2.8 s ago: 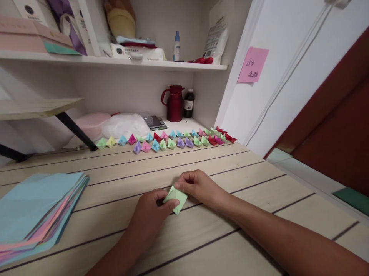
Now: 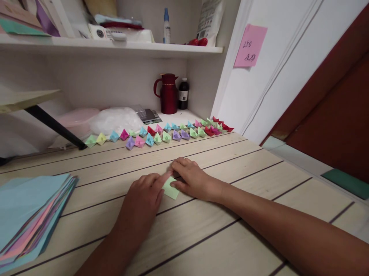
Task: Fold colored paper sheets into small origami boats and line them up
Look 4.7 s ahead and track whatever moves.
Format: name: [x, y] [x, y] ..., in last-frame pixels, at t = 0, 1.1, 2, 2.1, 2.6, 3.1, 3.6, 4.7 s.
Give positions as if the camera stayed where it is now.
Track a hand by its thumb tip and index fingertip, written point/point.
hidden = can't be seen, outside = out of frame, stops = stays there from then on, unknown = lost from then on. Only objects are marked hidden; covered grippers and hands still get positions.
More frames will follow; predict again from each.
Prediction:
light green folded origami paper: [171, 188] [171, 187] [168, 184] [166, 183] [159, 180] [162, 182] [161, 188] [166, 186]
left hand: [161, 190]/[170, 180] [148, 200]/[162, 188] [159, 188]/[157, 173] [162, 190]/[158, 173] [158, 186]/[159, 188] [151, 189]/[159, 187] [157, 196]/[163, 179] [156, 194]/[167, 190]
right hand: [174, 184]/[171, 177] [176, 181]/[168, 172] [169, 183]/[175, 177] [167, 182]/[175, 175] [163, 183]/[170, 171] [171, 182]/[166, 179] [172, 188]/[168, 191] [175, 187]/[170, 188]

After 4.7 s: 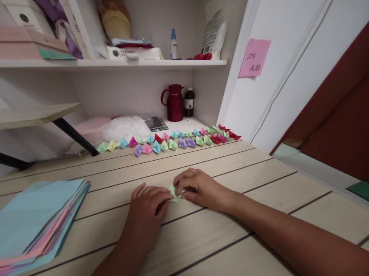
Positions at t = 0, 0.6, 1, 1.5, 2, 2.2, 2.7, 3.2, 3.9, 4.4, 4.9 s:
left hand: [164, 202]/[175, 199] [166, 201]/[173, 202] [164, 202]/[172, 202] [165, 194]/[168, 200] [165, 192]/[163, 200] [164, 193]/[160, 200] [162, 194]/[169, 185] [163, 196]/[172, 190] [168, 199]/[171, 191] [168, 195]/[171, 190] [167, 195]/[171, 192]
right hand: [183, 196]/[178, 197] [180, 200]/[174, 192] [180, 199]/[174, 196] [175, 195]/[177, 195] [176, 190]/[182, 189] [176, 190]/[181, 189] [176, 190]/[169, 191] [178, 196]/[171, 191] [179, 194]/[172, 189] [175, 195]/[170, 188] [173, 191]/[170, 189]

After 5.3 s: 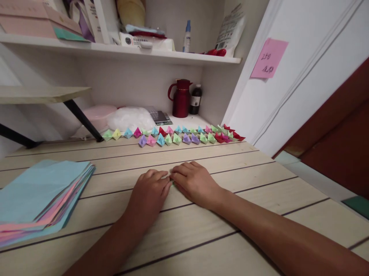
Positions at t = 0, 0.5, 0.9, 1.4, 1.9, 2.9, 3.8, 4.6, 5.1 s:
light green folded origami paper: [170, 178] [177, 168] [168, 170] [171, 177] [173, 179] [167, 175] [164, 174] [162, 175] [158, 172]
left hand: [169, 183]/[173, 182] [155, 170]/[162, 167] [157, 169]/[158, 164] [167, 176]/[168, 179] [166, 176]/[160, 171] [170, 179]/[175, 178] [165, 173]/[165, 184] [167, 174]/[166, 176] [162, 168]/[167, 173]
right hand: [175, 181]/[172, 181] [179, 167]/[180, 172] [165, 174]/[169, 174] [168, 178]/[171, 179] [174, 179]/[175, 179] [171, 173]/[167, 174] [173, 163]/[168, 179] [163, 182]/[169, 188] [161, 186]/[169, 179]

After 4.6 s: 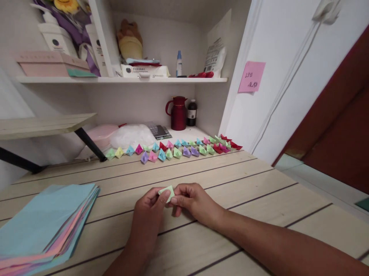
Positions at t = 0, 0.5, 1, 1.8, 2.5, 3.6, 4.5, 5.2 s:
light green folded origami paper: [167, 193] [163, 190] [169, 191] [170, 189] [174, 193] [172, 195] [175, 194] [173, 197]
right hand: [168, 201]/[174, 206] [167, 204]/[174, 196] [173, 187]/[177, 201] [182, 177]/[179, 189] [175, 189]/[178, 195] [174, 189]/[174, 193] [176, 195]/[176, 195] [174, 194]/[176, 195]

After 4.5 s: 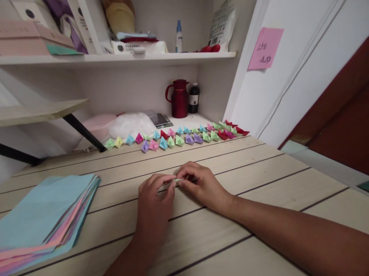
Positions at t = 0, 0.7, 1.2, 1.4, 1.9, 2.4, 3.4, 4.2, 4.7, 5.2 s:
light green folded origami paper: [178, 182] [176, 185] [178, 184] [177, 184] [178, 186] [177, 184] [178, 189] [178, 189] [179, 191] [179, 193]
left hand: [173, 182]/[177, 180] [171, 180]/[174, 180] [173, 184]/[177, 188] [174, 184]/[177, 186] [174, 183]/[176, 186] [169, 179]/[172, 176] [168, 184]/[171, 184] [170, 186]/[173, 186] [170, 193]/[180, 188] [170, 193]/[175, 193]

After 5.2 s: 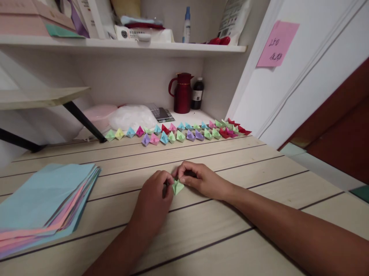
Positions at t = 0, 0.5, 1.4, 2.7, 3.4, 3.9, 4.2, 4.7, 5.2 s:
left hand: [169, 187]/[173, 188] [169, 189]/[175, 187] [170, 187]/[174, 187] [170, 185]/[175, 183] [171, 185]/[175, 185] [171, 185]/[176, 177] [170, 185]/[176, 177] [172, 189]/[181, 184] [177, 188]/[179, 187]
right hand: [180, 181]/[182, 182] [180, 188]/[177, 181] [185, 185]/[177, 177] [187, 179]/[182, 180] [187, 179]/[179, 178] [188, 180]/[177, 179] [183, 180]/[178, 180] [182, 181]/[180, 181] [189, 180]/[183, 181]

